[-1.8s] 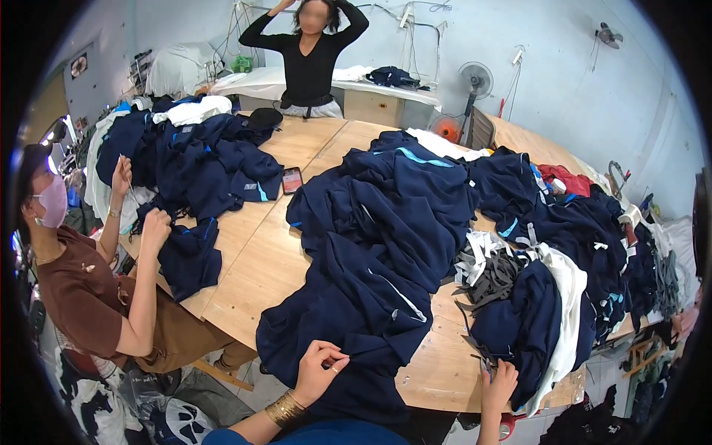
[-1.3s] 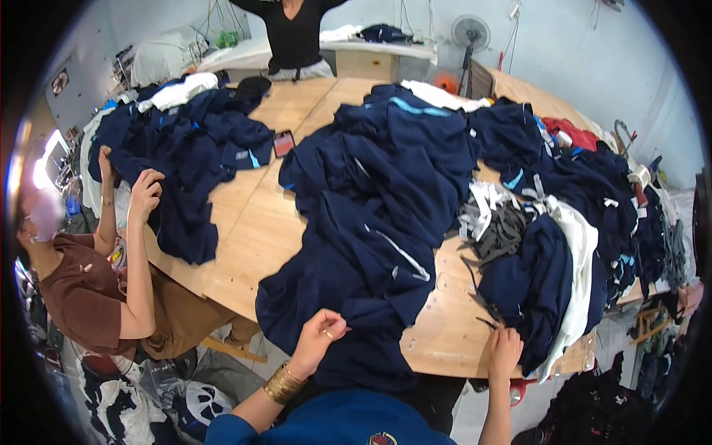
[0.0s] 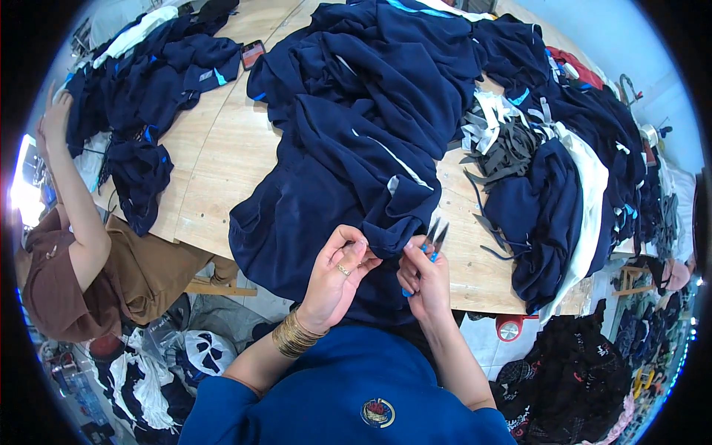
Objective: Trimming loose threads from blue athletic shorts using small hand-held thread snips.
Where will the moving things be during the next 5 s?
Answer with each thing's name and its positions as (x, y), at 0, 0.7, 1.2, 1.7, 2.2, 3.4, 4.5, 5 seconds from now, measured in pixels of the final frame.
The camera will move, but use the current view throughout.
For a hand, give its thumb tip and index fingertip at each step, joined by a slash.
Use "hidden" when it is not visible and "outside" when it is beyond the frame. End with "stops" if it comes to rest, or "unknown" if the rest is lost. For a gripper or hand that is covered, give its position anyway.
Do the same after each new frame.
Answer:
blue-handled thread snips: (429, 250) (460, 292) (467, 294) (452, 286) (458, 286) (462, 252) (485, 278) (462, 297)
navy shorts with white stripes: (339, 211) (360, 217) (368, 220) (371, 217) (372, 218) (363, 209) (358, 218) (362, 215)
left hand: (360, 243)/(364, 242) (387, 245)/(386, 240) (397, 263)/(394, 254) (398, 268)/(395, 259) (402, 273)/(399, 265) (366, 275)/(365, 272) (370, 266)/(396, 254) (372, 273)/(392, 271)
right hand: (408, 241)/(407, 251) (428, 281)/(426, 284) (434, 293)/(454, 270) (428, 285)/(440, 276) (434, 285)/(444, 274) (426, 249)/(421, 250) (450, 275)/(454, 275) (431, 299)/(455, 277)

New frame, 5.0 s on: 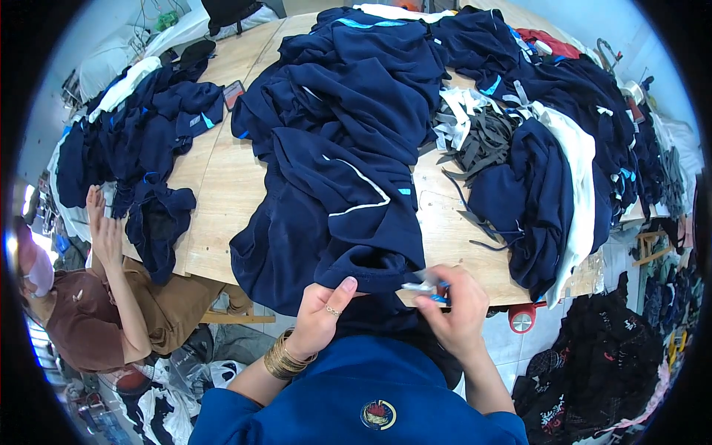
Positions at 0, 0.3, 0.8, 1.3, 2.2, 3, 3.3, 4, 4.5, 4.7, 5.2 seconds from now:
blue-handled thread snips: (428, 290) (402, 292) (399, 290) (393, 289) (423, 258) (433, 281) (405, 283) stops
left hand: (348, 280)/(371, 276) (344, 281)/(367, 274) (346, 279)/(371, 278) (350, 281)/(373, 284) (336, 274)/(356, 264) (357, 275)/(362, 268) (361, 281)/(367, 273) (360, 277)/(373, 270) (359, 276)/(380, 275) (361, 277)/(382, 277) (367, 284)/(382, 277)
right hand: (408, 298)/(431, 273) (389, 305)/(411, 282) (388, 302)/(409, 283) (385, 301)/(406, 283) (398, 257)/(408, 276) (410, 275)/(414, 271) (388, 292)/(407, 272) stops

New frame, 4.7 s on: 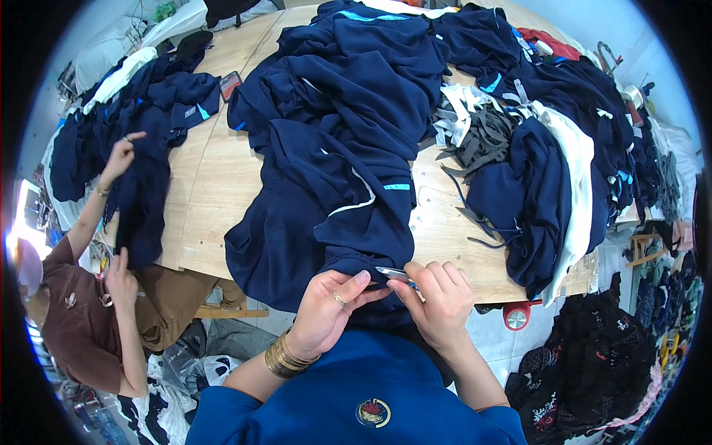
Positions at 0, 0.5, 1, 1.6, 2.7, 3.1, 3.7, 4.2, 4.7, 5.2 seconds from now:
blue-handled thread snips: (400, 278) (401, 278) (426, 289) (470, 217) (502, 262) (357, 269) (348, 260) (524, 165) (524, 200) (608, 141)
navy shorts with white stripes: (323, 222) (323, 222) (323, 222) (339, 243) (318, 228) (305, 239) (297, 231) (338, 221) (361, 223) (389, 171)
left hand: (361, 273)/(382, 273) (366, 280)/(382, 273) (364, 278)/(382, 274) (371, 242)/(379, 241) (317, 282)/(325, 272) (330, 200)/(328, 192) (255, 227)/(244, 211) (257, 214)/(253, 210) (284, 178)/(280, 167) (312, 11)/(334, 11)
right hand: (391, 284)/(411, 271) (390, 285)/(409, 273) (391, 280)/(407, 252) (442, 237)/(440, 234) (481, 262)/(481, 264) (355, 271)/(365, 262) (345, 263)/(356, 258) (507, 171)/(508, 179) (507, 207)/(511, 210) (594, 145)/(594, 150)

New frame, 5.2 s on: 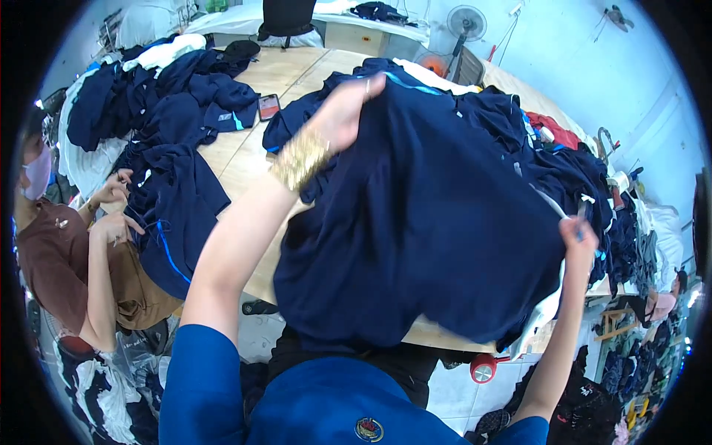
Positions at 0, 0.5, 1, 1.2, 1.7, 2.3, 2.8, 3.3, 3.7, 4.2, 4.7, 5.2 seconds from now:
blue-handled thread snips: (581, 220) (531, 271) (483, 309) (490, 315) (503, 317) (466, 310) (408, 316) (466, 289) (617, 216) (663, 240) (657, 235) (651, 215)
navy shorts with white stripes: (412, 222) (395, 254) (376, 261) (375, 262) (372, 261) (381, 259) (390, 264) (408, 258) (512, 238) (557, 247) (552, 253) (547, 244)
left hand: (387, 80)/(401, 85) (342, 232)/(346, 222) (321, 267)/(329, 264) (320, 267)/(331, 265) (324, 267)/(339, 263) (332, 275)/(339, 264) (383, 339)/(387, 326) (336, 254)/(357, 237) (378, 110)/(402, 102) (406, 41)/(403, 42) (373, 21)/(366, 28) (320, 38)/(314, 45)
right hand: (569, 223)/(568, 227) (506, 296)/(511, 294) (477, 313)/(484, 311) (481, 317)/(488, 316) (494, 317)/(499, 318) (460, 310)/(464, 299) (387, 322)/(404, 288) (455, 292)/(455, 267) (611, 232)/(610, 210) (649, 255)/(649, 242) (646, 253)/(643, 244) (640, 227)/(643, 233)

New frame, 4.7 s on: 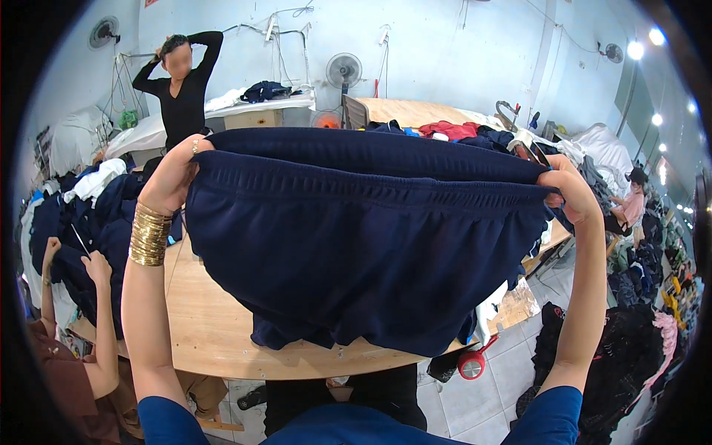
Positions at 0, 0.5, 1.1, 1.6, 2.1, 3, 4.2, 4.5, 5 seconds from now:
blue-handled thread snips: (541, 157) (520, 146) (370, 273) (386, 299) (408, 311) (399, 290) (361, 290) (363, 290) (351, 297)
navy shorts with white stripes: (367, 245) (348, 241) (297, 279) (297, 279) (297, 279) (310, 286) (286, 284) (280, 286) (303, 285)
left hand: (210, 140)/(207, 147) (186, 163)/(184, 171) (211, 264)/(214, 262) (247, 305)/(243, 303) (256, 314)/(255, 311) (292, 312)/(296, 317) (260, 342)/(271, 337) (260, 342)/(272, 336) (244, 324)/(244, 315)
right hand: (538, 181)/(530, 176) (515, 165)/(522, 167) (358, 277)/(366, 276) (363, 309)/(367, 304) (401, 315)/(401, 307) (385, 291)/(382, 295) (344, 300)/(349, 303) (348, 301)/(354, 302) (343, 303)/(347, 298)

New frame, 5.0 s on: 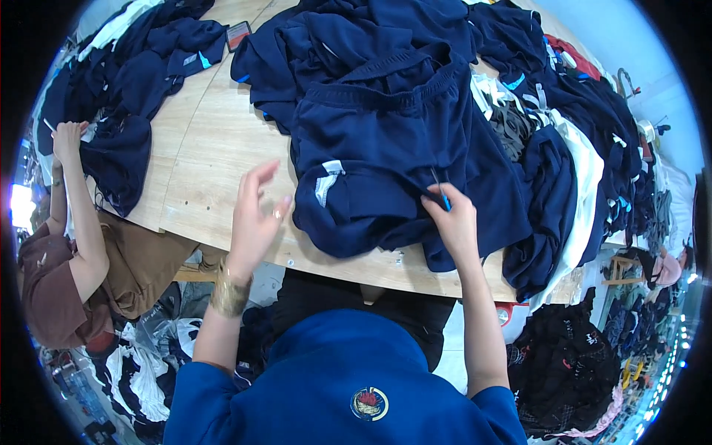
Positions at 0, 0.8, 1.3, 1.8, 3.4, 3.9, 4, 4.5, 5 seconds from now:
blue-handled thread snips: (442, 194) (507, 234) (504, 248) (550, 262) hidden (593, 228) (515, 264) (496, 267) (496, 280)
navy shorts with white stripes: (395, 161) (400, 180) (408, 186) (420, 190) (598, 314) (449, 318) (423, 324) (426, 317) (452, 308)
left hand: (284, 196)/(287, 181) (339, 247)/(378, 240) (350, 264)/(389, 260) (324, 151)/(323, 124) (441, 51)/(377, 69) (474, 156)/(400, 166) (460, 187)/(416, 202) (436, 241)/(423, 236) (436, 266)/(428, 257)
right hand: (430, 198)/(435, 191) (486, 227)/(484, 230) (487, 244)/(487, 246) (535, 249)/(535, 242) (682, 265)/(684, 266) (568, 202)/(574, 190) (482, 240)/(501, 215) (463, 264)/(458, 267) (461, 277)/(475, 265)

